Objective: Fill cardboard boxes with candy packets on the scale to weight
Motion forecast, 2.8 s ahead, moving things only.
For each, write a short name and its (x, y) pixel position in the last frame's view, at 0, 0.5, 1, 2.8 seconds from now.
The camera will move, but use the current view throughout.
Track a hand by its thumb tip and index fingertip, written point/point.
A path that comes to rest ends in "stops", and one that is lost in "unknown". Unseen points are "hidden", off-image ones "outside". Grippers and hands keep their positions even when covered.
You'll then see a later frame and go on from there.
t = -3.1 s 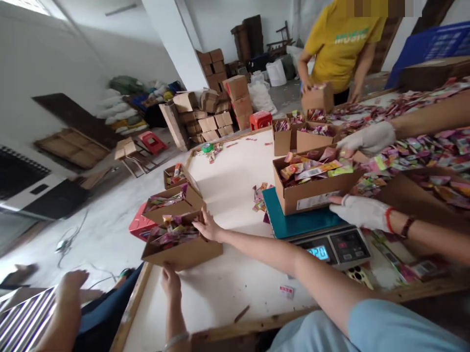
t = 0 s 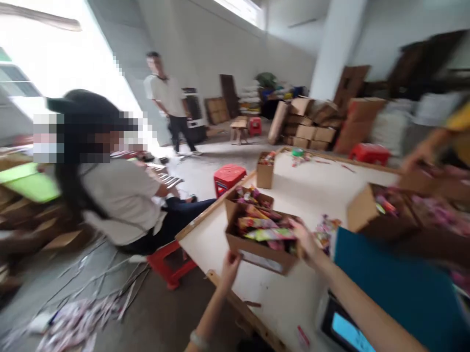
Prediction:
labelled cardboard box of candy packets: (263, 240) (247, 202) (247, 202) hidden
left hand: (248, 257)/(254, 250) (253, 219)/(241, 215) (332, 247)/(299, 200) (377, 298)/(360, 211)

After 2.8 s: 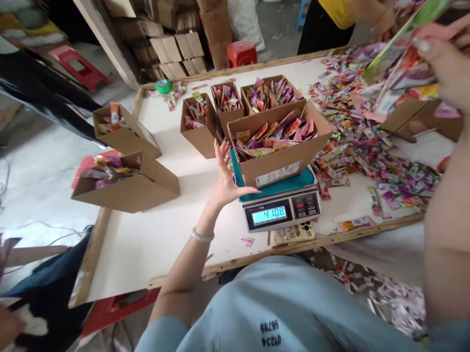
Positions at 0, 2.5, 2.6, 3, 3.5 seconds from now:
left hand: (257, 198)/(213, 145) (108, 238)/(61, 253) (121, 227)/(67, 239) (240, 170)/(208, 132) (242, 174)/(210, 130)

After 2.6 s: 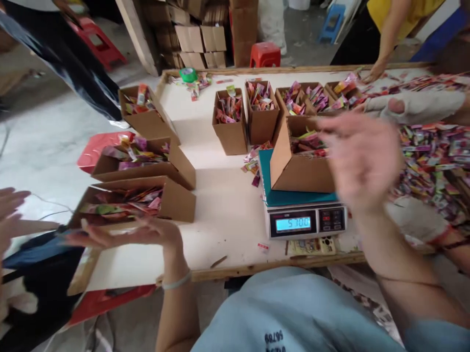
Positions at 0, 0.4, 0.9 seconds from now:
left hand: (148, 214)/(91, 220) (288, 171)/(263, 125) (287, 175)/(262, 124)

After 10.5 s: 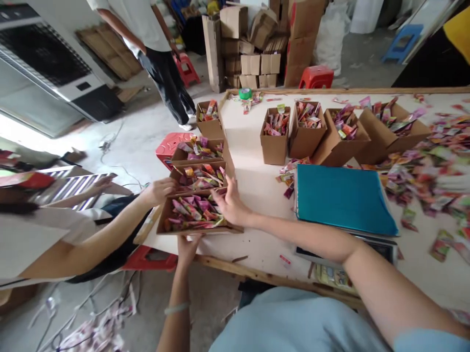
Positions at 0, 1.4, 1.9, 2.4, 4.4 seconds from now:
labelled cardboard box of candy packets: (197, 213) (221, 194) stops
labelled cardboard box of candy packets: (275, 135) (367, 164) (373, 168) (373, 163) (202, 181)
right hand: (209, 195)/(215, 184) (326, 166)/(329, 159) outside outside outside

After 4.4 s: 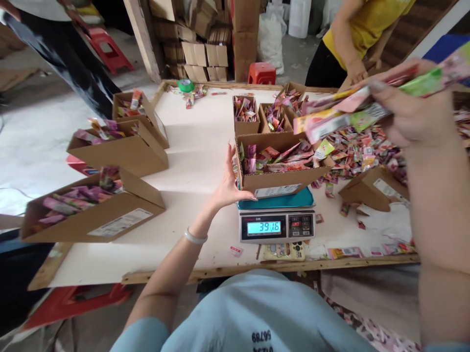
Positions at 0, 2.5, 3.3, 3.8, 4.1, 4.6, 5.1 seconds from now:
labelled cardboard box of candy packets: (246, 114) (246, 114) (210, 146) (282, 164) (281, 163) (280, 163) (276, 169)
left hand: (255, 199)/(230, 143) (131, 221)/(88, 222) (193, 185)/(205, 182) (234, 130)/(232, 133) (253, 124)/(247, 109) (260, 115)/(260, 108) (252, 119)/(260, 119)
right hand: (361, 84)/(380, 92) (202, 141)/(216, 128) (195, 177)/(204, 177) (334, 145)/(333, 125) unknown

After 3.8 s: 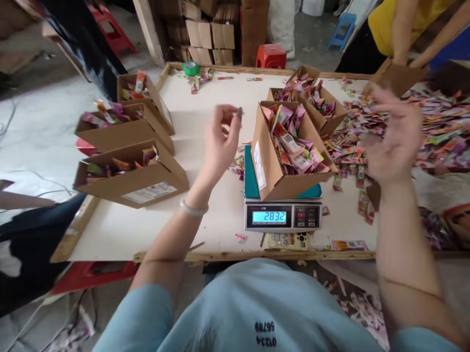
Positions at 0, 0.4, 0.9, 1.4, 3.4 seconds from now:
labelled cardboard box of candy packets: (290, 151) (288, 150) (287, 150) (283, 156) (279, 153)
left hand: (240, 111)/(238, 117) (261, 108)/(253, 90) (268, 98)/(268, 90) (259, 101)/(267, 102) (235, 119)/(249, 128)

